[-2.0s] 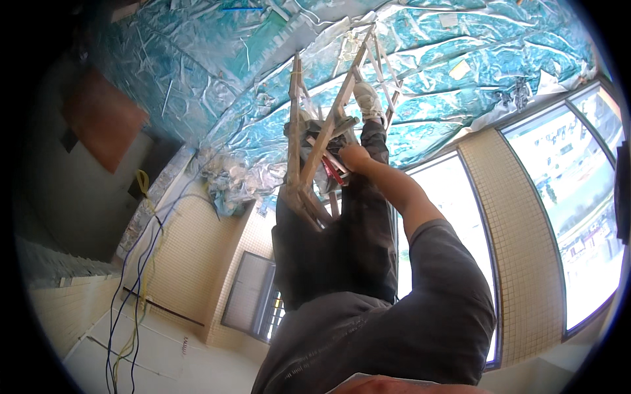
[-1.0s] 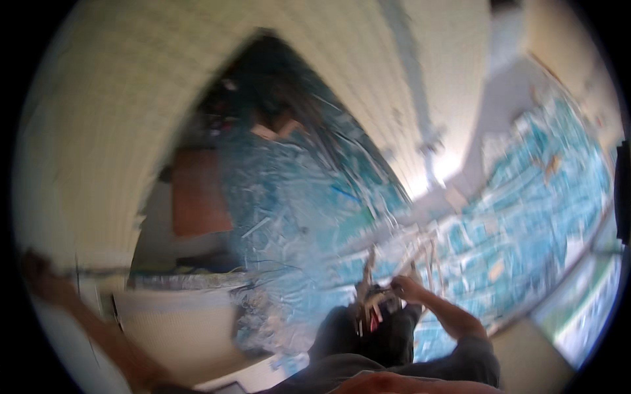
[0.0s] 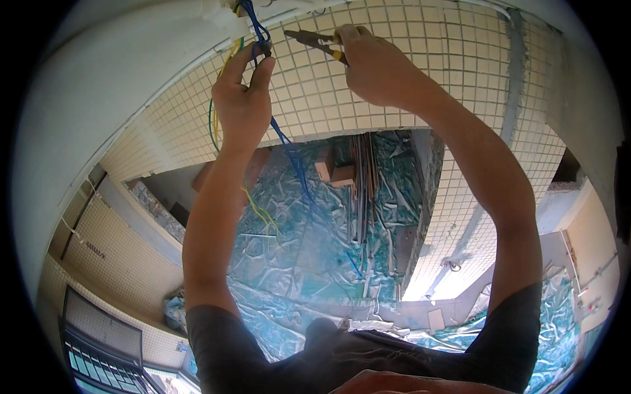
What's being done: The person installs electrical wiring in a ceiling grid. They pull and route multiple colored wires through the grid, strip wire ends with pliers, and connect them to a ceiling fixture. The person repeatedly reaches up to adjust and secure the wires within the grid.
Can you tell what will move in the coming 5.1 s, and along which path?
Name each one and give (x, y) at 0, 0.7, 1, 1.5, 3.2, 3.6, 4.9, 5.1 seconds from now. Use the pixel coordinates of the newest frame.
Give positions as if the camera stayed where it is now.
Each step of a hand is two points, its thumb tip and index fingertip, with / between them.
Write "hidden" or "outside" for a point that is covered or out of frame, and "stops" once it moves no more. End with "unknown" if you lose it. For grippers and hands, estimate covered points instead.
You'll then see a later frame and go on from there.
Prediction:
pliers with yellow and black handles: (315, 40) (292, 49) (292, 53) (294, 52) (283, 24) (370, 90) (357, 362) hidden
bundle of blue wires: (276, 128) (279, 134) (277, 146) (275, 151) (258, 149) (303, 223) (286, 253) (289, 246)
left hand: (268, 62)/(262, 49) (270, 66)/(263, 52) (267, 67)/(260, 54) (266, 68)/(263, 54) (262, 66)/(265, 59) (346, 194)/(340, 194) (311, 248)/(304, 246) (312, 243)/(304, 240)
right hand: (354, 62)/(350, 44) (336, 76)/(335, 47) (333, 84)/(330, 66) (332, 81)/(336, 73) (350, 37)/(342, 14) (397, 116)/(397, 108) (352, 363)/(355, 363) (357, 363)/(360, 363)

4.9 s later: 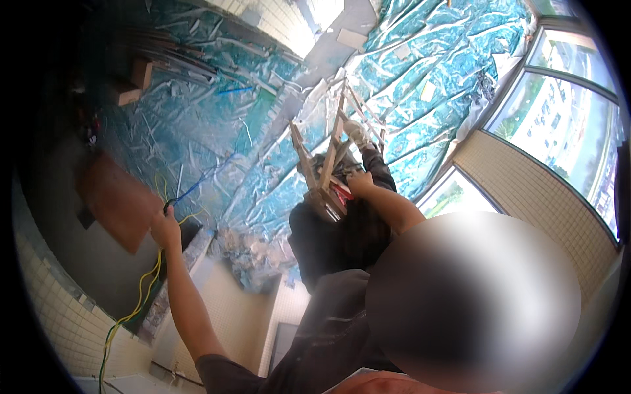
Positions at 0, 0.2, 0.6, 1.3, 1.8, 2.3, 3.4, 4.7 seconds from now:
bundle of blue wires: (189, 191) (179, 192) (146, 182) (61, 209) hidden hidden hidden hidden
left hand: (171, 204)/(169, 210) (165, 202)/(161, 208) (129, 204)/(137, 207) (48, 270)/(52, 252) unknown
right hand: (350, 183)/(351, 178) (353, 180)/(355, 175) (382, 156)/(385, 154) (406, 158)/(406, 157) (410, 151)/(413, 150) (355, 66)/(360, 67) unknown

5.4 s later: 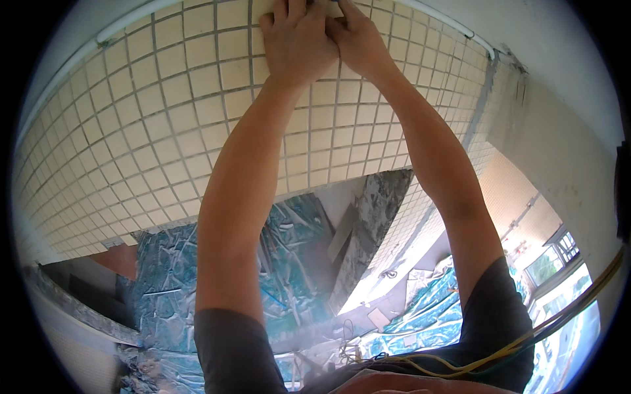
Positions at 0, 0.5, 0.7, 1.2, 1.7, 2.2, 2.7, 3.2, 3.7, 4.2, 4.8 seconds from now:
thin blue wire: hidden hidden hidden hidden hidden (340, 2) (342, 9) (343, 15) (347, 13) (343, 72) (374, 44)
left hand: (322, 23)/outside (325, 15)/outside (331, 22)/outside (312, 26)/outside (325, 12)/outside (318, 18)/outside (343, 19)/(347, 8) (336, 33)/(333, 2) (345, 29)/(332, 36) (344, 90)/(343, 108) (339, 72)/(327, 72)
right hand: (327, 15)/outside (349, 26)/outside (344, 25)/(337, 4) outside outside (337, 22)/(338, 20) (357, 1)/outside (340, 42)/(334, 34) (359, 63)/(341, 58) (326, 22)/(333, 24) (360, 98)/(359, 101)

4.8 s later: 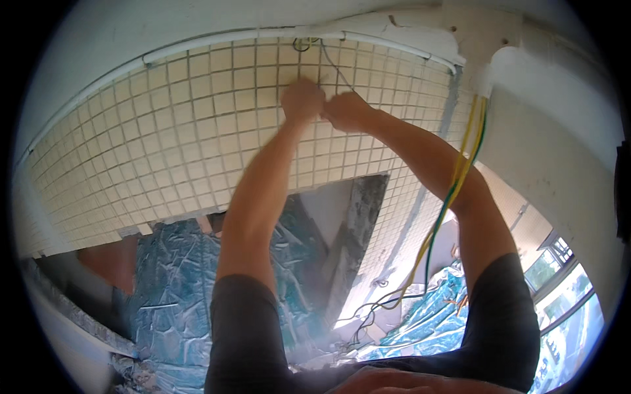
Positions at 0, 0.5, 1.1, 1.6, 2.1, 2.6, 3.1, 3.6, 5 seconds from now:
bunch of yellow and green wires: (446, 207) (446, 207) (446, 207) (446, 207) (453, 169) (433, 194) stops
thin blue wire: (340, 77) (297, 118) (298, 137) (312, 117) (312, 117) (312, 117) (312, 117) (319, 107) (293, 121)
thin black and yellow wires: (302, 44) (302, 44) (307, 44) (311, 48) (298, 47) (302, 49) (296, 64) (295, 49) (298, 132)
left hand: (318, 99)/(309, 99) (272, 64)/(271, 59) (299, 52)/(296, 45) (316, 54)/(308, 50) (300, 71)/(300, 66) (302, 70)/(303, 67) (293, 94)/(297, 87) (304, 67)/(299, 65) (308, 90)/(302, 87)
right hand: (333, 117)/(333, 120) (310, 53)/(307, 57) (300, 54)/(293, 62) (476, 196)/(406, 166) (486, 98)/(434, 94) (324, 49)/(325, 57) (297, 82)/(305, 82) (300, 115)/(301, 118) (297, 157)/(295, 160)

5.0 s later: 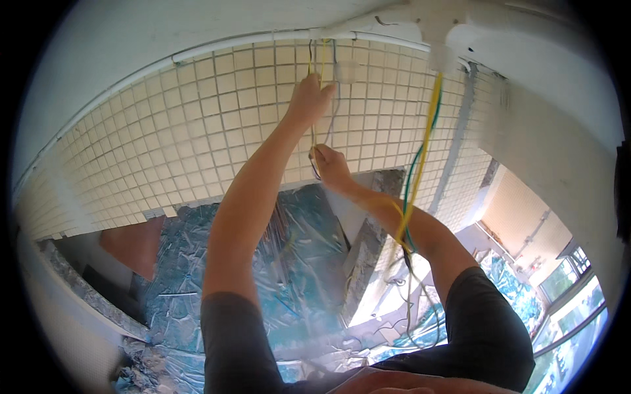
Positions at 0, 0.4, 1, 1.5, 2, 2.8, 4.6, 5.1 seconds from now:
bunch of yellow and green wires: (416, 177) (416, 177) (401, 116) (351, 189) (333, 259) (259, 290) (309, 328) (304, 316)
thin black and yellow wires: (314, 123) (296, 116) (293, 105) (330, 63) hidden hidden hidden hidden
left hand: (321, 83)/(315, 80) (319, 150)/(317, 143) (279, 168)/(276, 163) (250, 117)/(248, 104) (385, 280)/(383, 268) (341, 327)/(341, 323) (298, 314)/(280, 317) (287, 319)/(280, 317)
right hand: (313, 146)/(311, 149) (345, 151)/(342, 132) (441, 62)/(413, 56) (366, 251)/(382, 255) (362, 305)/(366, 304) (379, 296)/(380, 289) outside outside/(366, 393)

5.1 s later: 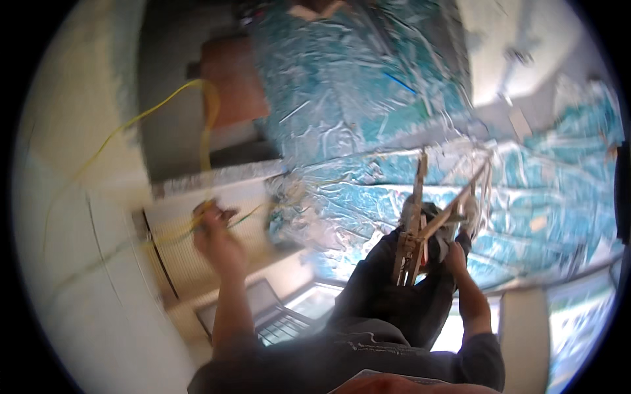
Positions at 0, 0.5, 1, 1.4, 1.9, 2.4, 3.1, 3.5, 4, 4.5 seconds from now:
pliers with yellow and black handles: (447, 252) (533, 258) (246, 298) (274, 316) hidden hidden hidden hidden hidden (553, 109)
bunch of yellow and green wires: (192, 225) (146, 313) (131, 307) (111, 244) hidden hidden hidden hidden (65, 215) (234, 134)
left hand: (204, 213)/(210, 203) (188, 289)/(178, 277) (182, 327)/(172, 318) (207, 292)/(205, 289) (97, 296)/(87, 285) unknown
right hand: (450, 251)/(449, 246) (559, 238)/(544, 233) (260, 316)/(250, 302) (292, 336)/(278, 309) unknown

